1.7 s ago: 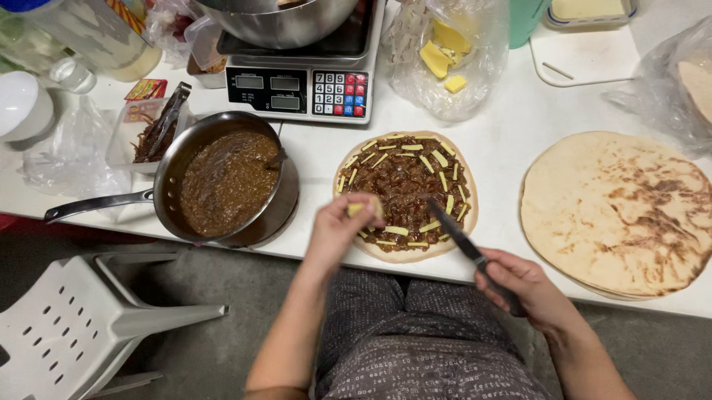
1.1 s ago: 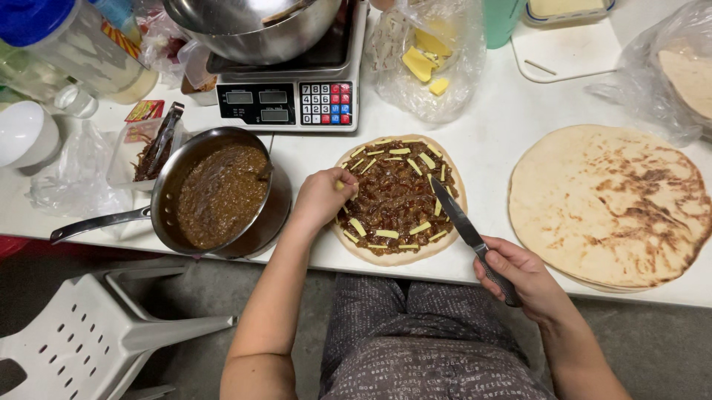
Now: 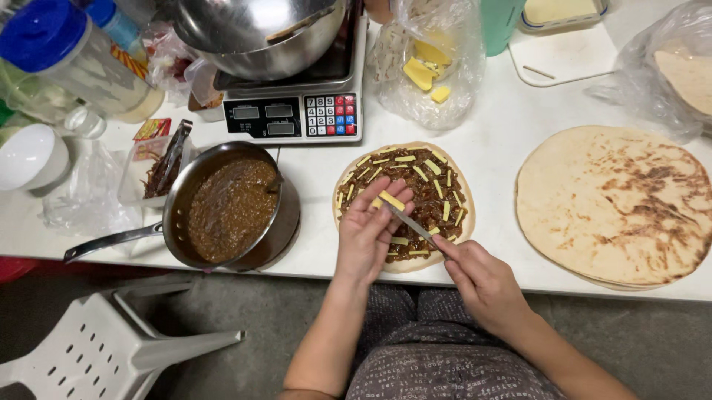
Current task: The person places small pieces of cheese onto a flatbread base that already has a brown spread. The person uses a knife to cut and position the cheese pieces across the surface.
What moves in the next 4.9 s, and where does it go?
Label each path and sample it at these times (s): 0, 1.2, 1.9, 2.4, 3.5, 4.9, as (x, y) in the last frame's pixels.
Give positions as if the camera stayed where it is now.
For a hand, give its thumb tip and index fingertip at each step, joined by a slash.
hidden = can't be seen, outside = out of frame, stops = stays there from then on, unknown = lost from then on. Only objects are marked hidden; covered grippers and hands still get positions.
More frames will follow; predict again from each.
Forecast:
dark-handled knife: (432, 239) (439, 236) (441, 265) (438, 281) (476, 235) (429, 246)
small yellow cheese block: (387, 201) (386, 210) (388, 238) (381, 260) (344, 213) (384, 211)
thin cheese strip: hidden (401, 208) (375, 226) (363, 250) (367, 216) hidden
left hand: (389, 204)/(388, 180) (396, 215)/(396, 189) (385, 227)/(392, 217) (376, 251)/(381, 248) (361, 210)/(354, 207) (384, 218)/(379, 197)
right hand: (447, 264)/(435, 237) (457, 260)/(442, 234) (463, 275)/(442, 264) (460, 286)/(438, 278) (496, 249)/(476, 235) (447, 270)/(435, 242)

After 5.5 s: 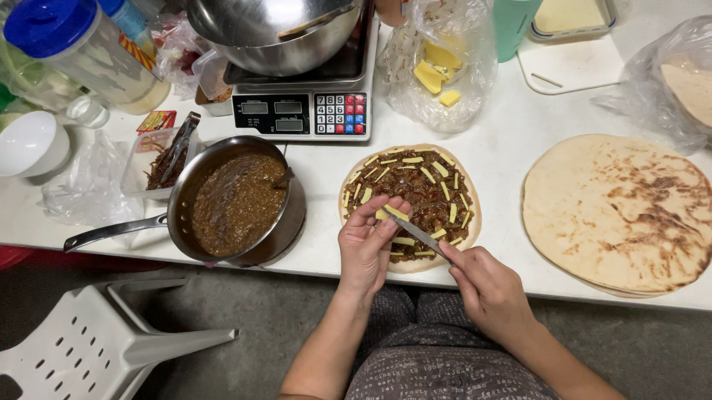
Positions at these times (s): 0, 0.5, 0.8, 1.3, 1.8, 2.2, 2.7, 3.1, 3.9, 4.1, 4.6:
dark-handled knife: (434, 246) (440, 240) (440, 237) (449, 263) (459, 261) (483, 236) (484, 236) (477, 236) (438, 247) stops
small yellow cheese block: (388, 213) (388, 213) (395, 215) (393, 239) (396, 225) (389, 218) (381, 209) (375, 202) (399, 208) stops
thin cheese strip: hidden (401, 212) (393, 218) (379, 227) (369, 223) (379, 227) (393, 231) (404, 235) stops
left hand: (392, 220)/(386, 198) (395, 219)/(389, 197) (394, 213)/(396, 190) (396, 222)/(402, 211) (392, 217)/(397, 215) (384, 220)/(396, 211) (387, 232)/(398, 225) (387, 204)/(391, 191) (397, 212)/(394, 192) stops
right hand: (453, 268)/(442, 242) (455, 261)/(445, 236) (462, 268)/(450, 241) (471, 273)/(448, 263) (478, 271)/(457, 260) (500, 249)/(481, 236) (501, 249)/(483, 236) (494, 253)/(477, 238) (454, 273)/(447, 244) stops

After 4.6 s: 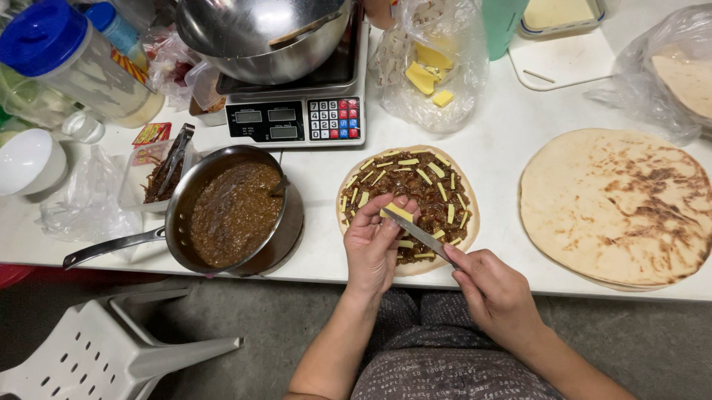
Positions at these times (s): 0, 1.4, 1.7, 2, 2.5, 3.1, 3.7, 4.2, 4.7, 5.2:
dark-handled knife: (437, 248) (451, 256) (454, 257) (462, 261) (494, 228) (494, 227) (465, 230) (451, 242) stops
small yellow cheese block: (395, 212) (401, 233) (399, 236) (406, 233) (402, 213) (400, 207) (398, 201) (405, 195) (407, 207) (407, 207)
thin cheese strip: hidden (387, 218) (386, 221) (388, 222) (424, 224) stops
left hand: (394, 218)/(390, 198) (401, 214)/(407, 201) (401, 216)/(405, 208) (406, 219)/(409, 213) (424, 220)/(427, 212) (425, 224)/(424, 215) (401, 199)/(412, 178) (408, 200)/(409, 180) (406, 212)/(403, 189) (405, 213)/(404, 191)
right hand: (454, 274)/(446, 245) (471, 269)/(450, 258) (476, 269)/(455, 260) (482, 271)/(462, 263) (511, 242)/(492, 228) (508, 241)/(491, 233) (485, 259)/(471, 239) (461, 269)/(459, 238) stops

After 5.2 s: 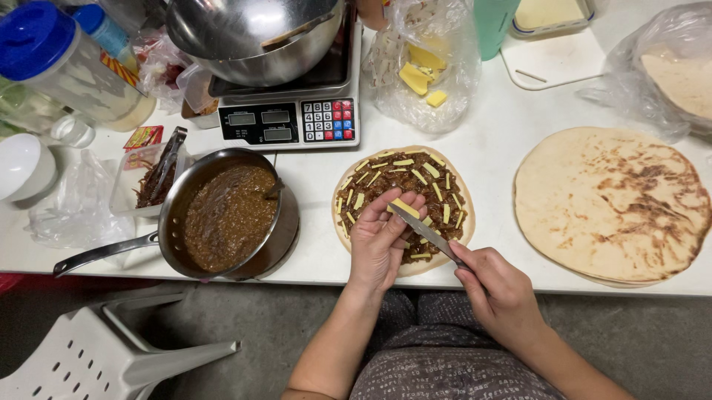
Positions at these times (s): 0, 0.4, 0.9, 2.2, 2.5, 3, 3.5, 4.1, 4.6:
dark-handled knife: (443, 244) (445, 244) (449, 240) (490, 240) (491, 233) (489, 233) (489, 232) (467, 234) (452, 236)
thin cheese strip: hidden (408, 211) (409, 211) (426, 203) stops
left hand: (401, 214)/(399, 192) (401, 216)/(400, 194) (404, 217)/(401, 195) (416, 200)/(420, 195) (426, 201)/(425, 196) (424, 205)/(421, 202) (418, 202)/(414, 189) (404, 193)/(418, 180) (405, 200)/(405, 179)
right hand: (457, 272)/(453, 241) (458, 268)/(453, 238) (461, 263)/(456, 233) (510, 257)/(489, 247) (506, 249)/(488, 240) (503, 247)/(485, 240) (504, 248)/(485, 238) (485, 257)/(469, 243) (462, 262)/(461, 233)

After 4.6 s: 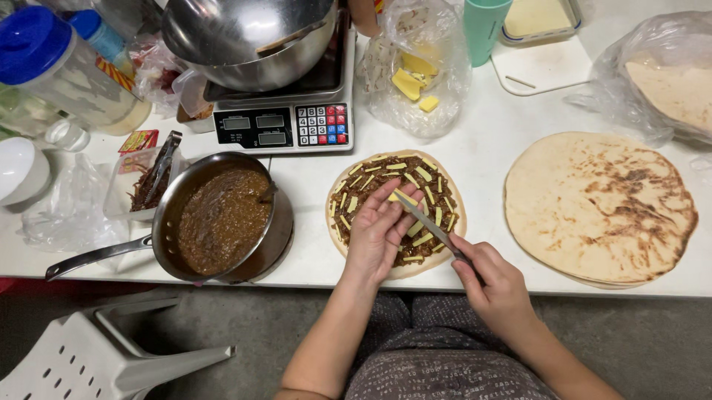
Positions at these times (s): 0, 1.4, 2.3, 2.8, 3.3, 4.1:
dark-handled knife: (445, 239) (442, 240) (449, 237) (450, 261) (473, 240) (473, 231)
small yellow cheese block: (400, 198) (398, 207) (396, 210) (396, 239) (399, 209) (382, 187)
thin cheese strip: hidden (403, 207) (389, 219) (382, 226) (375, 206) (404, 181)
left hand: (398, 203)/(399, 183) (400, 212)/(402, 191) (389, 207)/(394, 188) (397, 222)/(404, 219) (389, 203)/(394, 201) (398, 189)/(391, 187)
right hand: (455, 264)/(454, 236) (453, 264)/(450, 234) (462, 263)/(453, 237) (471, 275)/(451, 270) (491, 257)/(472, 249) (487, 248)/(468, 236)

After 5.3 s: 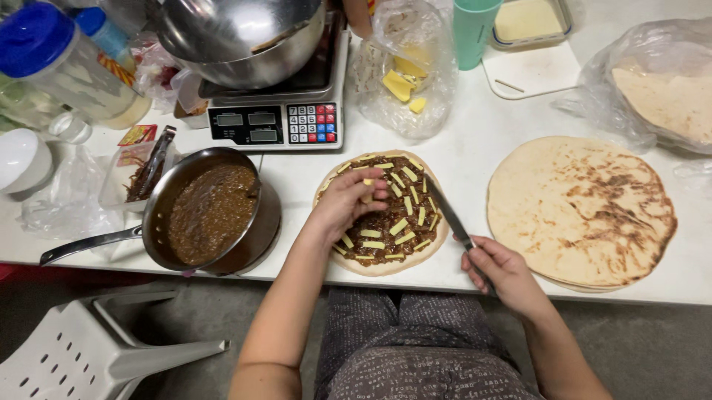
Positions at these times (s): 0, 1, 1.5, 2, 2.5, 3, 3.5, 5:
dark-handled knife: (459, 231) (414, 238) (414, 241) (416, 240) (421, 236) (423, 235) (422, 262) (457, 230)
small yellow cheese block: (368, 183) (377, 198) (377, 204) (377, 205) (371, 207) (372, 208) (369, 239) hidden
thin cheese strip: hidden hidden hidden hidden (384, 205) (372, 215) (361, 225) hidden
left hand: (374, 180)/(383, 171) (377, 202)/(377, 182) (377, 210)/(374, 188) (377, 211)/(376, 191) (381, 213)/(377, 194) (367, 205)/(374, 187) (371, 222)/(375, 217) (363, 183)/(369, 178)
right hand: (473, 252)/(459, 240) (427, 266)/(421, 236) (428, 269)/(420, 240) (432, 267)/(421, 238) (435, 261)/(425, 232) (439, 260)/(429, 235) (440, 272)/(421, 265) (471, 247)/(455, 234)

